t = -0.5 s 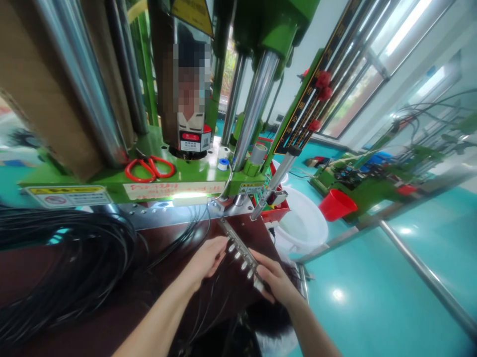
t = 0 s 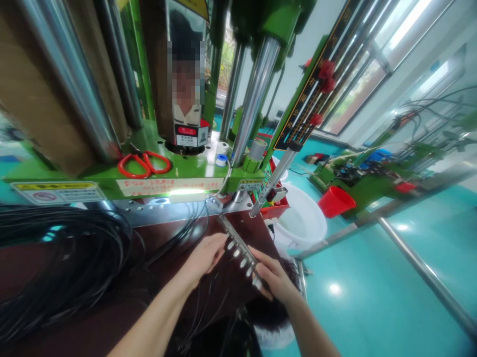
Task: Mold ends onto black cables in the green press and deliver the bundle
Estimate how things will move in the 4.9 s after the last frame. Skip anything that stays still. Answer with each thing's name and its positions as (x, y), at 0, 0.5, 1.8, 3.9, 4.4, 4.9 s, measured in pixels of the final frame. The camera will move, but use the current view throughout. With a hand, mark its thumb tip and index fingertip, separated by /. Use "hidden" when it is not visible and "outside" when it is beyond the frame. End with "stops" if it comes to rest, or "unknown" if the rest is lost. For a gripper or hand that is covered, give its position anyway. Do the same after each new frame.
small bunch of black cables: (210, 280) (212, 277) (219, 283) hidden hidden hidden
small bunch of black cables: (185, 233) (185, 233) (185, 233) (193, 232) stops
left hand: (227, 236)/(218, 250) (227, 234)/(217, 250) (233, 274)/(226, 278) (203, 211)/(202, 213) stops
right hand: (258, 264)/(246, 248) (257, 265)/(246, 249) (263, 258)/(254, 242) unknown

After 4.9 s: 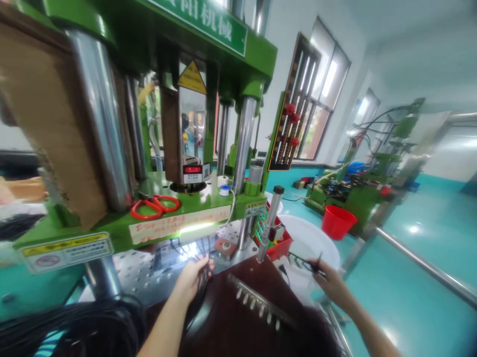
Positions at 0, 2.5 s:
right hand: (311, 276)/(304, 263) (265, 255)/(262, 256)

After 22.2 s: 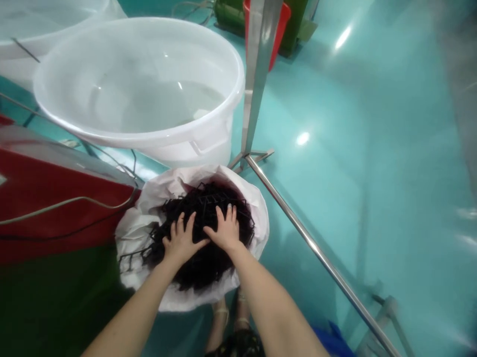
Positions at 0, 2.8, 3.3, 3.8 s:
white sack of black plastic scraps: (195, 238) (194, 248) (196, 244) (194, 239)
left hand: (206, 237)/(193, 214) (107, 255)/(109, 259) (94, 278)/(96, 277) (120, 244)/(117, 236)
right hand: (206, 230)/(219, 207) (225, 174)/(229, 174) (248, 171)/(251, 174) (197, 170)/(204, 171)

